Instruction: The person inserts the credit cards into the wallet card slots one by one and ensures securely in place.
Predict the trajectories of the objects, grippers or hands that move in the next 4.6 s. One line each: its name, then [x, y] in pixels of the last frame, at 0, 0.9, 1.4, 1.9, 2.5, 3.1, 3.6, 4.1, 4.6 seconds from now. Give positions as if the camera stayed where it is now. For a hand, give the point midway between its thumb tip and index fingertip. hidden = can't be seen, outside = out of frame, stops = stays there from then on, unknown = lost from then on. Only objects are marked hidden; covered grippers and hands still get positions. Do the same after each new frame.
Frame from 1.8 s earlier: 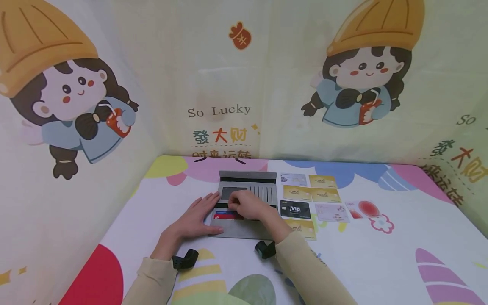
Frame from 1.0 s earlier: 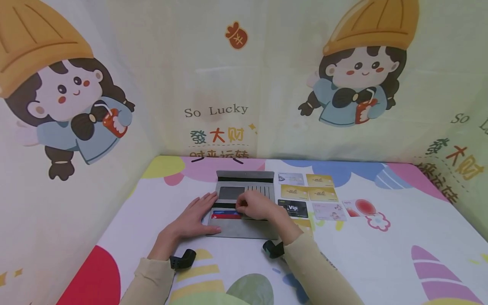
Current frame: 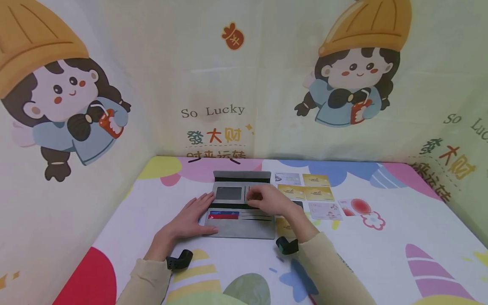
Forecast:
gold card: [287, 227] [287, 227] [287, 227] [287, 227] [287, 227] [298, 229] [298, 228] [301, 231] [302, 229]
right hand: [246, 204] [268, 200] [282, 213] [291, 220] [293, 229] [293, 231] [290, 230] [290, 228] [293, 224]

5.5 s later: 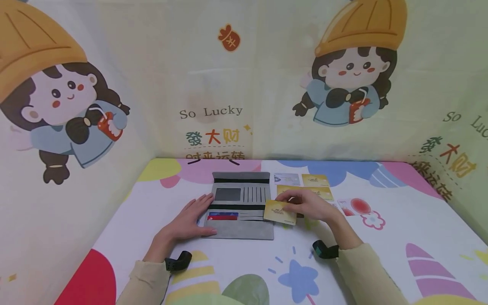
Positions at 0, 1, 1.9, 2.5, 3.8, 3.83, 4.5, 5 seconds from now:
gold card: [280, 213] [258, 201] [236, 199] [225, 200] [224, 204] [224, 204] [223, 206] [222, 208]
right hand: [280, 207] [258, 195] [234, 193] [225, 193] [221, 201] [221, 201] [221, 203] [220, 208]

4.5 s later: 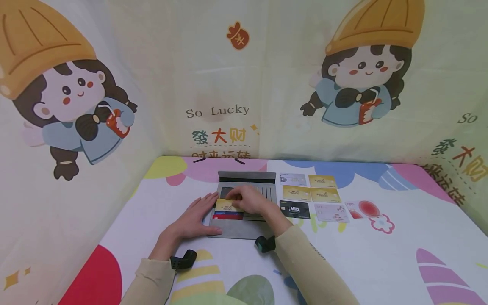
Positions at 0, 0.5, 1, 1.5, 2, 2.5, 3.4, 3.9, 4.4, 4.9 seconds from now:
right hand: [227, 203] [226, 208] [226, 209] [225, 210] [225, 208] [229, 203] [248, 196] [262, 195] [277, 196] [288, 196]

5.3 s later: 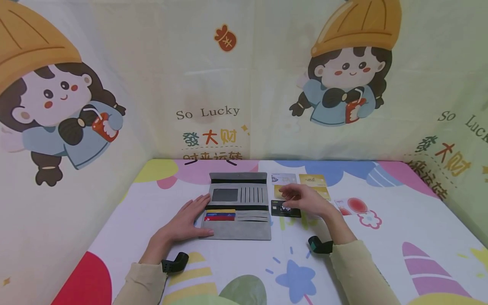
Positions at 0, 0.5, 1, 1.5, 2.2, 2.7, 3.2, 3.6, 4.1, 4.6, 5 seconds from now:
black VIP card: [286, 208] [287, 208] [287, 208] [287, 207] [286, 206] [285, 206] [278, 203] [267, 204] [257, 207] [254, 209] [251, 211]
right hand: [282, 200] [283, 205] [284, 210] [284, 210] [284, 204] [285, 202] [277, 198] [268, 199] [256, 202] [253, 205] [251, 207]

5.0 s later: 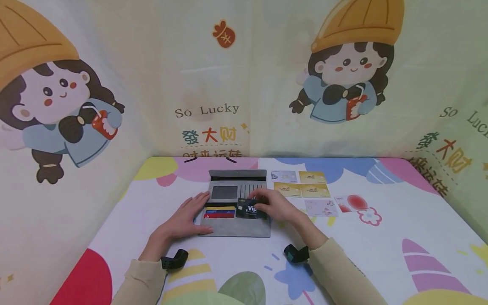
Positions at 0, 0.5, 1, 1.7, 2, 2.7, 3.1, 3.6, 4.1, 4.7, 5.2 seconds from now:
right hand: [251, 204] [250, 209] [250, 213] [250, 218] [250, 219] [249, 218] [250, 219] [251, 218] [254, 212] [266, 203] [277, 197]

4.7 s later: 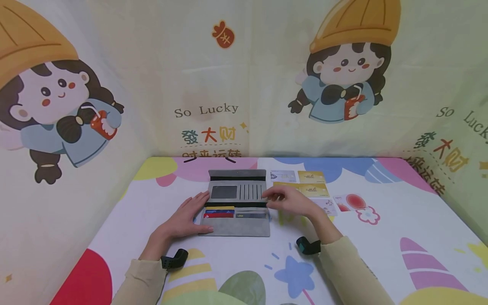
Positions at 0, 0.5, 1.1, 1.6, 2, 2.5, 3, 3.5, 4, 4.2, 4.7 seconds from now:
pale pink patterned card: [324, 206] [324, 206] [324, 206] [324, 206] [324, 206] [324, 206] [323, 206] [324, 206] [321, 204] [320, 205] [307, 207]
right hand: [265, 203] [276, 197] [295, 193] [309, 195] [314, 198] [318, 203] [319, 209] [319, 209] [316, 202] [315, 201] [302, 201]

